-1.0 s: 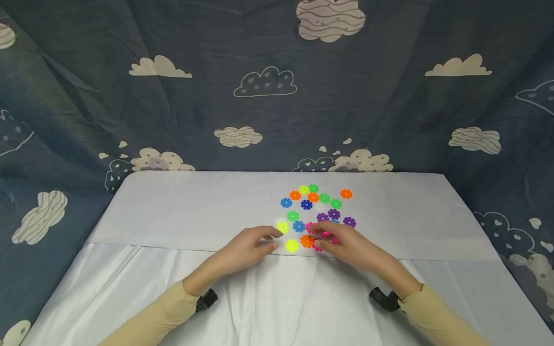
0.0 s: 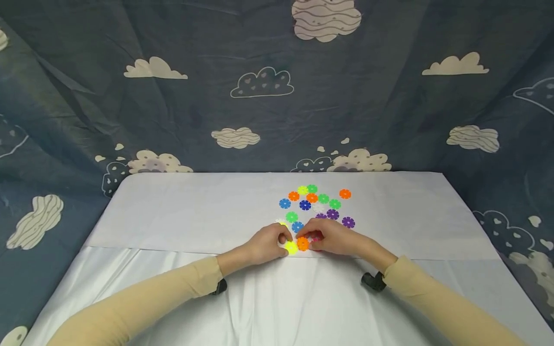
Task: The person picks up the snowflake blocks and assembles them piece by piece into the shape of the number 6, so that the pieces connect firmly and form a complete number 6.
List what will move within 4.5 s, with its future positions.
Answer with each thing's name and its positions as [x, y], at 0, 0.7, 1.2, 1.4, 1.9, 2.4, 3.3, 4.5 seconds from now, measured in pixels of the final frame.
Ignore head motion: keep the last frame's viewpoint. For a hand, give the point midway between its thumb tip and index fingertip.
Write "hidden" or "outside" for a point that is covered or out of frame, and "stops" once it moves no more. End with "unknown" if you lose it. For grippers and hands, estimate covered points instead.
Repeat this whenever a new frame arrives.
yellow snowflake block: [291, 248] [293, 248] [289, 245] [289, 247] [280, 247] [280, 251] [284, 259] [273, 251]
orange snowflake block: [303, 244] [307, 245] [311, 244] [310, 243] [307, 244] [298, 249] [294, 255] [282, 246]
left hand: [297, 246] [300, 249] [296, 245] [295, 247] [289, 248] [287, 250] [294, 257] [283, 252]
right hand: [311, 241] [316, 244] [320, 241] [318, 241] [314, 240] [306, 248] [303, 256] [327, 247]

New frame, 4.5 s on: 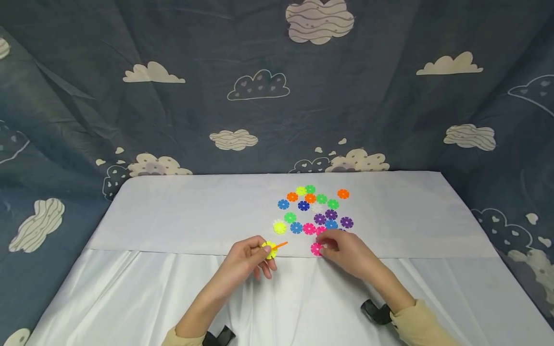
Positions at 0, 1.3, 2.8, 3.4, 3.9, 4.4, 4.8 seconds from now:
yellow snowflake block: [270, 251] [268, 251] [279, 261] [276, 284] [261, 279] [257, 276] [256, 275]
orange snowflake block: [280, 246] [280, 247] [291, 256] [283, 271] [267, 266] [264, 263] [263, 261]
pink snowflake block: [317, 249] [314, 242] [300, 250] [289, 261] [273, 256] stops
left hand: [280, 252] [280, 250] [292, 262] [295, 262] [279, 258] [279, 255] [277, 254]
right hand: [325, 246] [321, 242] [306, 247] [295, 255] [326, 238] [342, 241] [342, 245]

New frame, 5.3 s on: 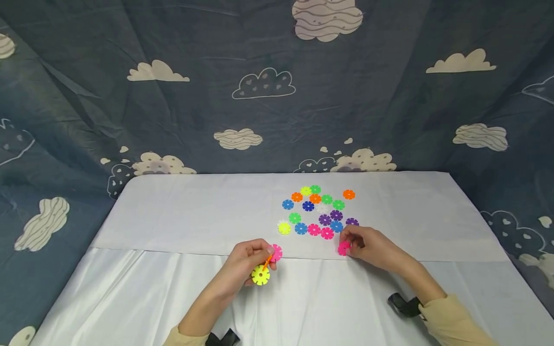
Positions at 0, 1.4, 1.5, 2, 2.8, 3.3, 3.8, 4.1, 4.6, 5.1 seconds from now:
yellow snowflake block: [261, 275] [272, 285] [273, 286] [271, 287] [276, 293] [271, 282] [267, 277] stops
orange snowflake block: [267, 261] [280, 270] [280, 270] [279, 273] [282, 278] [275, 269] [270, 263] stops
pink snowflake block: [274, 253] [287, 261] [288, 262] [287, 266] [290, 270] [281, 259] [275, 253] stops
pink snowflake block: [345, 248] [309, 255] [306, 258] [297, 261] [295, 262] [290, 252] [282, 243] stops
left hand: [282, 254] [295, 261] [295, 262] [297, 264] [300, 266] [291, 257] [282, 251] stops
right hand: [351, 247] [318, 254] [315, 255] [310, 259] [306, 261] [329, 242] [353, 233] [356, 235] [354, 237] [354, 239]

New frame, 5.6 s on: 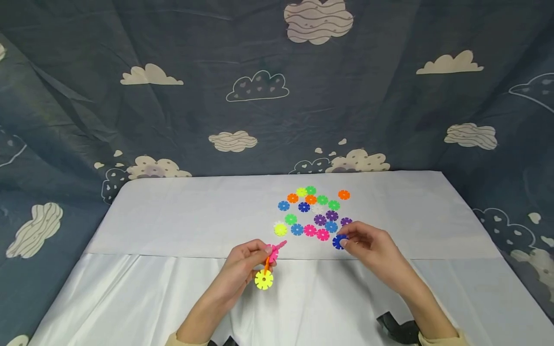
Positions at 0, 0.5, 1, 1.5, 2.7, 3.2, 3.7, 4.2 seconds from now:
yellow snowflake block: [264, 280] [266, 284] [265, 290] [258, 291] [280, 306] [278, 307] [277, 303] [275, 300]
orange snowflake block: [267, 265] [269, 271] [272, 275] [267, 281] [280, 293] [276, 294] [271, 291] [269, 288]
pink snowflake block: [272, 255] [275, 260] [279, 266] [275, 272] [280, 281] [271, 280] [266, 278] [265, 274]
pink snowflake block: [280, 245] [285, 251] [288, 259] [286, 269] [286, 272] [277, 268] [271, 264] [269, 261]
dark blue snowflake block: [339, 242] [316, 245] [302, 256] [299, 265] [294, 259] [283, 257] [276, 253] [274, 250]
left hand: [280, 252] [285, 255] [288, 261] [287, 268] [297, 262] [291, 260] [284, 256] [281, 252]
right hand: [346, 238] [324, 240] [309, 250] [304, 259] [304, 255] [312, 250] [334, 230] [329, 234]

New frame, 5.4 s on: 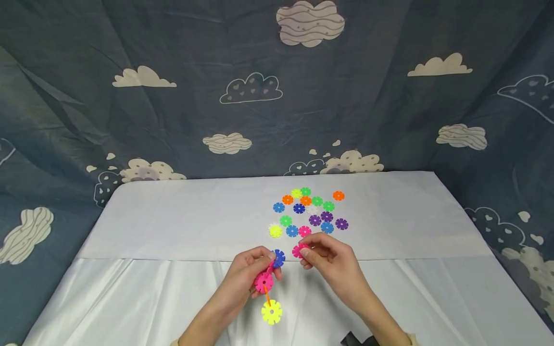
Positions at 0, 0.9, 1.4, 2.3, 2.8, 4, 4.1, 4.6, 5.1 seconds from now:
pink snowflake block: [270, 269] [271, 275] [267, 273] [265, 272] [261, 268] [268, 278] stops
pink snowflake block: [300, 251] [288, 262] [280, 254] [279, 255] [274, 249] [283, 261] stops
pink snowflake block: [305, 232] [305, 232] [305, 232] [305, 232] [309, 236] [297, 256] [296, 258] [291, 258] [294, 254]
right hand: [307, 248] [297, 262] [308, 243] [311, 231] [314, 235] [303, 252] [303, 254] [297, 256] [300, 249]

